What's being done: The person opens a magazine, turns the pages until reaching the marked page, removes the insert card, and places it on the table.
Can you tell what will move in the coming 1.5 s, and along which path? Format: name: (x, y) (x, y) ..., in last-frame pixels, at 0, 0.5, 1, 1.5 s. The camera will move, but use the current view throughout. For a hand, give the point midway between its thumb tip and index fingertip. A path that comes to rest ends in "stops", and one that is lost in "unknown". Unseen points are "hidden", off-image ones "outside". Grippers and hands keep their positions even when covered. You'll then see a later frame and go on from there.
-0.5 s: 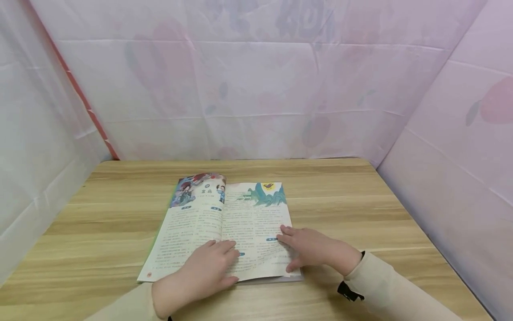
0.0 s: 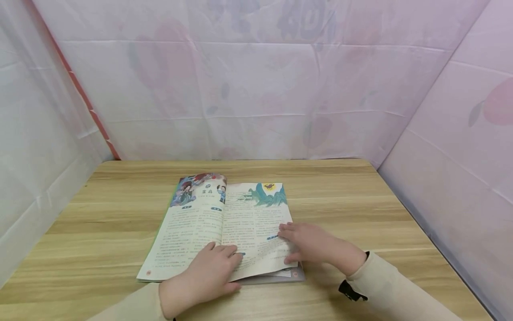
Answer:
left hand: (246, 277) (242, 268) (242, 265) unknown
right hand: (287, 250) (289, 235) (298, 222) unknown

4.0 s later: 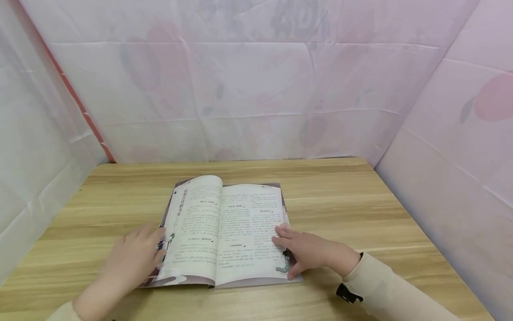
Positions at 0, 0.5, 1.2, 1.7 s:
left hand: (168, 245) (221, 258) (239, 279) unknown
right hand: (285, 261) (284, 259) (282, 248) unknown

